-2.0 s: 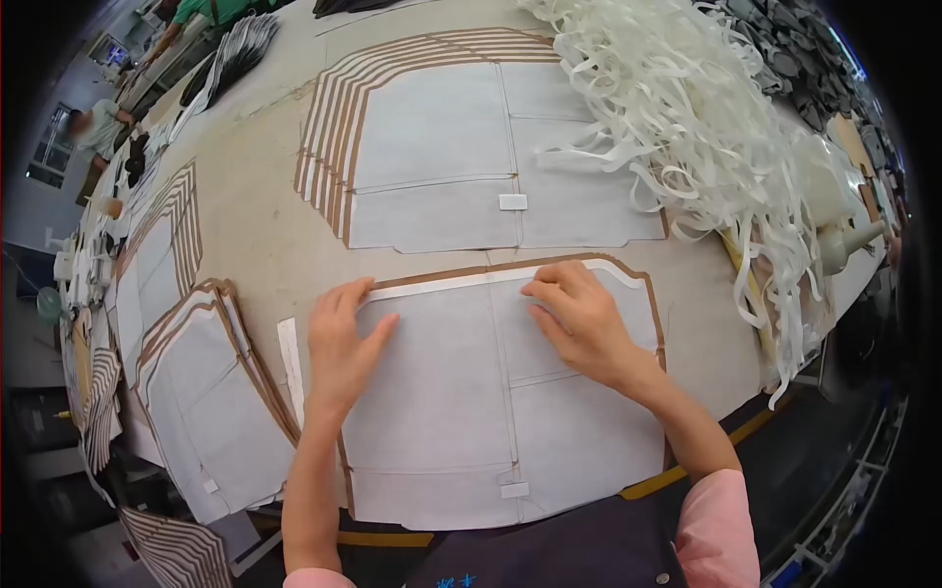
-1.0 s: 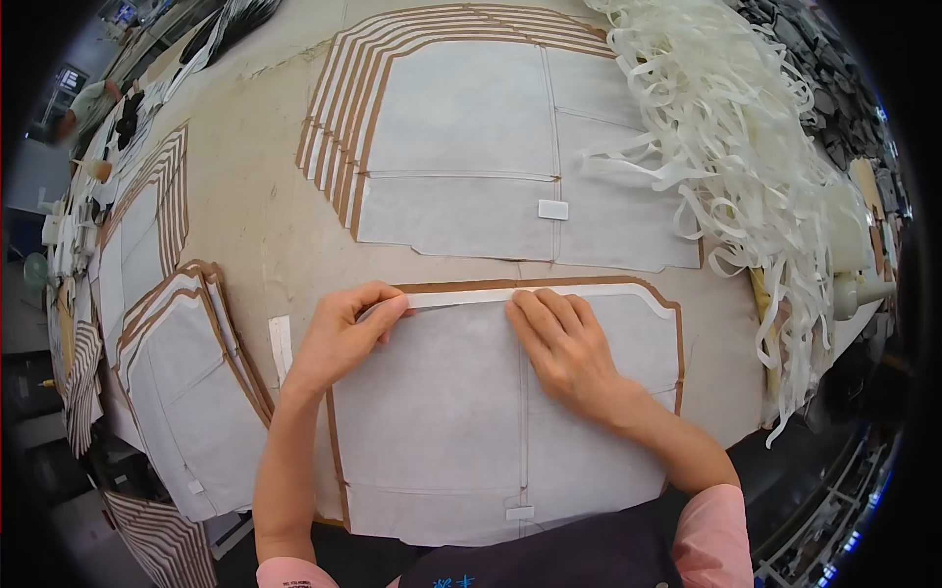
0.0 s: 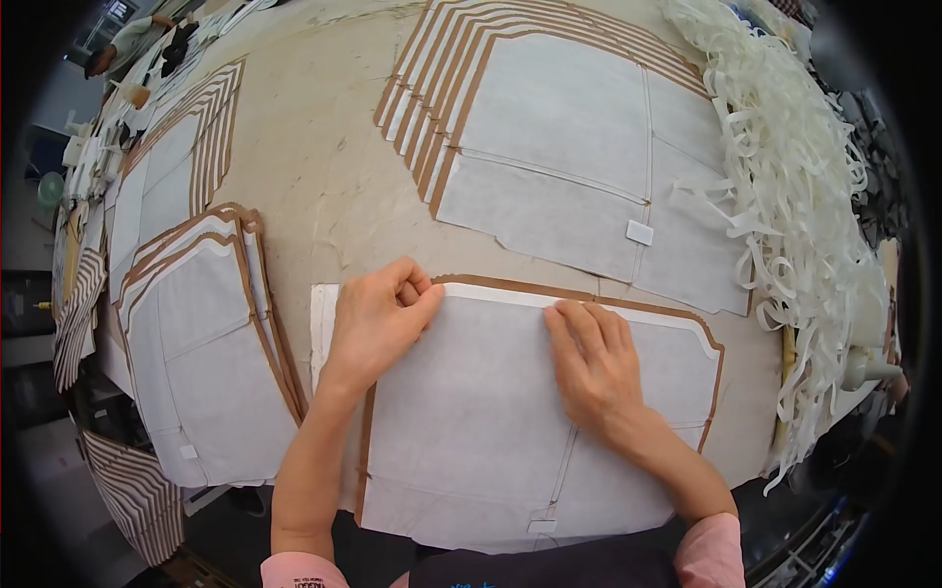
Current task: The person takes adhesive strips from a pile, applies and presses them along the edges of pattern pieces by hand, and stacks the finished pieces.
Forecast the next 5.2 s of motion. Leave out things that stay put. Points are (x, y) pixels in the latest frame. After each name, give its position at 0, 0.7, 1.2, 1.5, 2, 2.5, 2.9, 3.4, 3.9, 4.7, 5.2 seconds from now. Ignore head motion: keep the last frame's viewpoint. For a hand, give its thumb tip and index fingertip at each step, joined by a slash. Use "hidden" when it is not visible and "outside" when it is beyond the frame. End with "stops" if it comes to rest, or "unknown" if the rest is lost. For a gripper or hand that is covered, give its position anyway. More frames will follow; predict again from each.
white fabric panel with brown edging: (542, 412) (542, 412) (542, 412) (542, 412) (536, 411) (385, 434) (173, 367) (201, 399) stops
white fabric panel with brown edging: (606, 169) (606, 169) (606, 169) (606, 169) (606, 169) (606, 169) (606, 169) (606, 169) (628, 151) (560, 403) (546, 414)
white adhesive strip: (567, 304) (562, 297) (564, 294) (560, 290) (568, 290) (420, 275) (148, 262) (167, 268) stops
left hand: (436, 291)/(423, 302) (394, 314)/(391, 323) (397, 312)/(390, 325) (338, 373)/(330, 364) (354, 459)/(362, 437) (220, 492)/(224, 485) (95, 428)/(82, 419) (393, 368)/(394, 341) (557, 236)/(561, 191) (358, 293)/(376, 277) (706, 437)/(708, 410)
right hand: (566, 357)/(561, 312) (471, 342)/(448, 302) (454, 349)/(425, 311) (441, 364)/(406, 324) (689, 393)/(707, 373) (608, 473)/(620, 467) (235, 439)/(247, 423) (604, 282)/(602, 274) (645, 262)/(652, 259) (552, 554)/(556, 551) (771, 497)/(770, 497)

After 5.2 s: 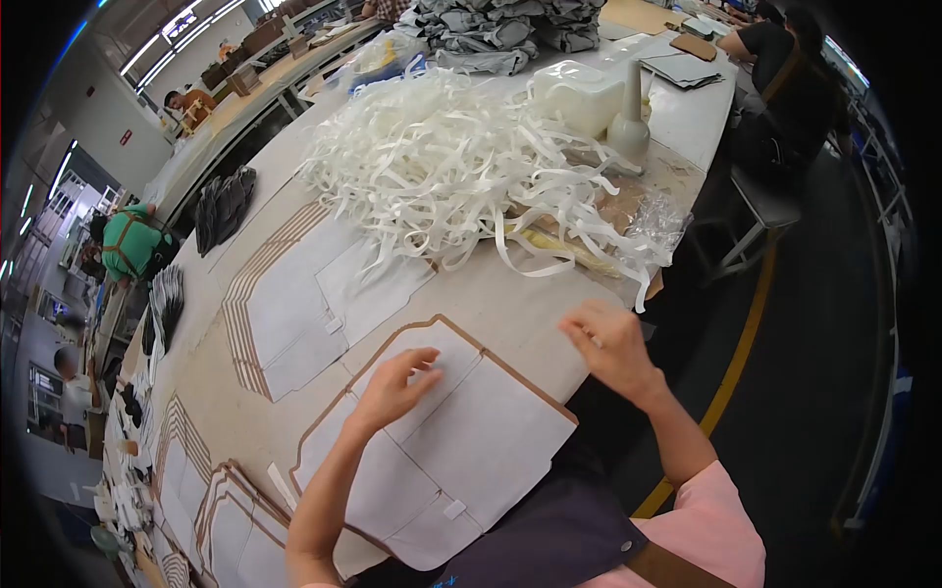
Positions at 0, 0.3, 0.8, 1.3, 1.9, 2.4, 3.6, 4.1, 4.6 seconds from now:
white adhesive strip: hidden hidden (533, 267) (689, 316) (627, 366) (650, 389) (342, 460) (348, 442) (343, 395)
left hand: (438, 372)/(437, 357) (479, 315)/(482, 298) (478, 230)/(469, 201) (477, 241)/(464, 208) (558, 244)/(546, 247) (477, 257)/(483, 246) (331, 456)/(361, 445) (332, 451)/(339, 455) (325, 412)/(326, 422)
right hand: (565, 329)/(572, 327) (533, 274)/(538, 264) (560, 315)/(555, 318) (714, 340)/(699, 352) (648, 410)/(647, 414) (687, 403)/(674, 414) (379, 513)/(358, 488) (360, 428)/(364, 431) (354, 375)/(364, 372)

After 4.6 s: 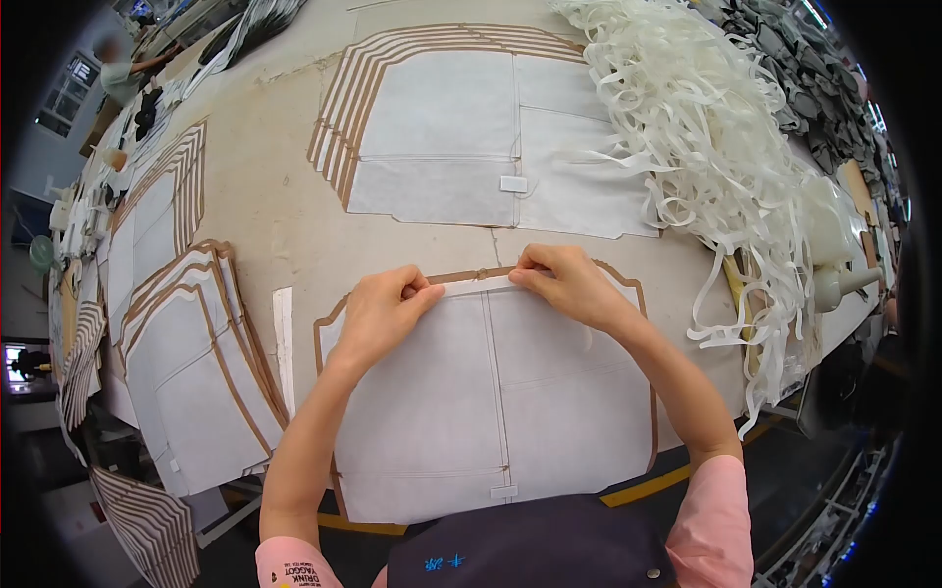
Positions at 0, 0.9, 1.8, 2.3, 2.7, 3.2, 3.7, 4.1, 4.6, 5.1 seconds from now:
white adhesive strip: (478, 285) (477, 283) (488, 280) (510, 278) (510, 279) (520, 277) (530, 278) (519, 280) (494, 280) (486, 280)
left hand: (436, 288)/(422, 298) (432, 284)/(417, 294) (477, 328)/(479, 298) (483, 327)/(493, 284) (575, 325)/(590, 284) (590, 313)/(607, 274) (606, 321)/(627, 287) (603, 320)/(627, 291) (414, 306)/(408, 268) (476, 282)/(476, 284)
right hand: (517, 275)/(525, 277) (512, 275)/(529, 276) (597, 294)/(604, 300) (602, 267)/(610, 272) (602, 267)/(611, 276) (633, 287)/(637, 294) (641, 290)/(643, 298) (663, 299)/(662, 298) (604, 316)/(602, 303) (501, 320)/(488, 297)

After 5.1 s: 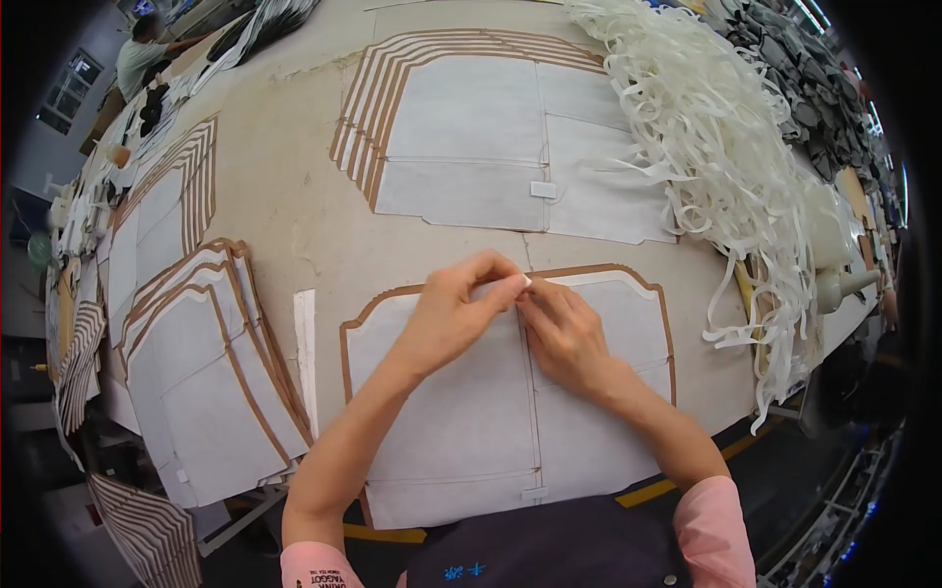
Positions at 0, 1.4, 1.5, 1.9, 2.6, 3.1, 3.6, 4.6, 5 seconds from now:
white fabric panel with brown edging: (508, 397) (508, 397) (508, 397) (508, 397) (508, 397) (509, 387) (466, 398) (195, 402) (195, 402)
white adhesive strip: (525, 282) (509, 287) (506, 287) (504, 285) (503, 280) (489, 285) (465, 302) (161, 317) (161, 317)
left hand: (521, 284)/(517, 287) (369, 311)/(365, 315) (351, 331)/(351, 333) (348, 334)/(348, 339) (317, 412)/(319, 397) (363, 470)/(355, 462) (328, 480)/(318, 482) (328, 309)/(330, 290) (482, 234)/(485, 213)
right hand: (536, 323)/(525, 300) (412, 335)/(391, 302) (414, 334)/(392, 302) (410, 337)/(383, 308) (389, 362)/(347, 338) (667, 379)/(677, 362) (633, 394)/(643, 387) (528, 237)/(521, 228) (538, 196)/(541, 173)

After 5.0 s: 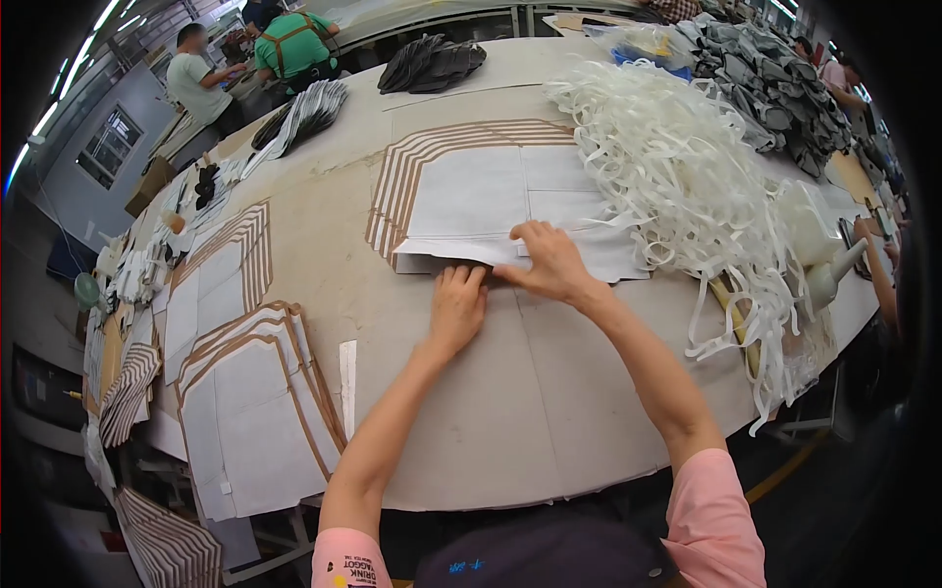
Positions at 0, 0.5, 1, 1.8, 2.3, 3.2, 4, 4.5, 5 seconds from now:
white fabric panel with brown edging: (515, 206) (511, 164) (493, 409) (532, 411) stops
white adhesive strip: hidden hidden hidden hidden (762, 317) (708, 382) (702, 437) (670, 397) (721, 390)
left hand: (481, 292)/(482, 276) (469, 262)/(439, 232) (399, 289)/(423, 293) (612, 324)/(608, 313) (745, 292)/(750, 301) (593, 447)/(590, 448) (613, 520)/(610, 517) (621, 423)/(642, 388) (721, 397)/(718, 393)
right hand: (516, 257)/(516, 240) (596, 194)/(588, 182) (553, 501)/(551, 492) (622, 499)/(630, 489) (742, 326)/(751, 309) (770, 320)/(776, 313) (741, 390)/(741, 387) (742, 393)/(753, 392) (735, 398)/(739, 392)

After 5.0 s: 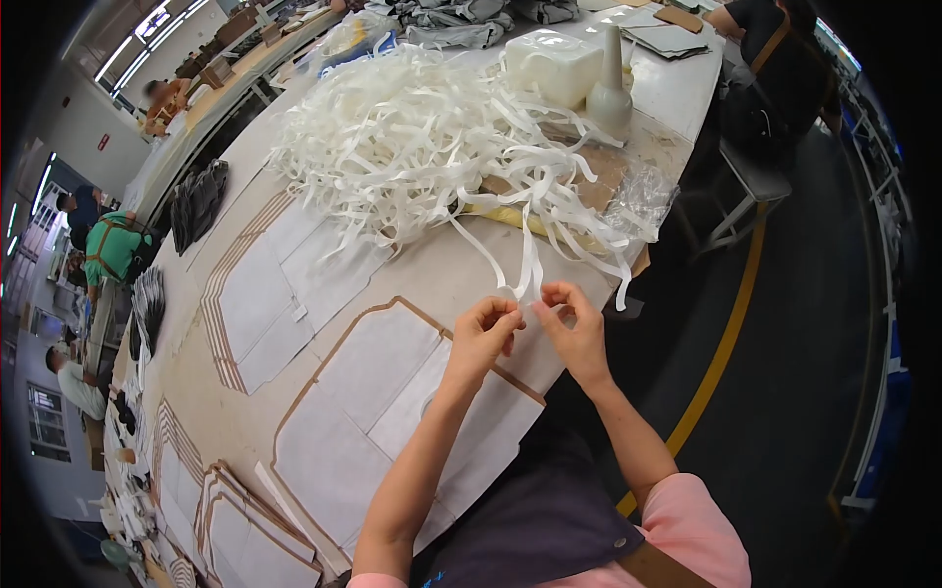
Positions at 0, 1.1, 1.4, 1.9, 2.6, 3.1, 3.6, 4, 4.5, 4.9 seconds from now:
white adhesive strip: (520, 306) (486, 297) (486, 298) (492, 298) (477, 300) (474, 333) (361, 393) (323, 446) (347, 428) (311, 431)
left hand: (521, 313)/(522, 309) (488, 309)/(483, 309) (491, 309)/(484, 309) (493, 289)/(497, 291) (463, 285)/(472, 290) (474, 345)/(464, 342) (351, 390)/(371, 403) (318, 445)/(324, 451) (304, 459)/(309, 462) (294, 445)/(298, 448)
right hand: (542, 302)/(548, 290) (484, 277)/(483, 286) (489, 285)/(488, 288) (486, 273)/(483, 277) (538, 186)/(512, 181) (503, 274)/(498, 270) (389, 392)/(358, 375) (328, 457)/(321, 434) (402, 379)/(402, 366) (319, 416)/(329, 418)

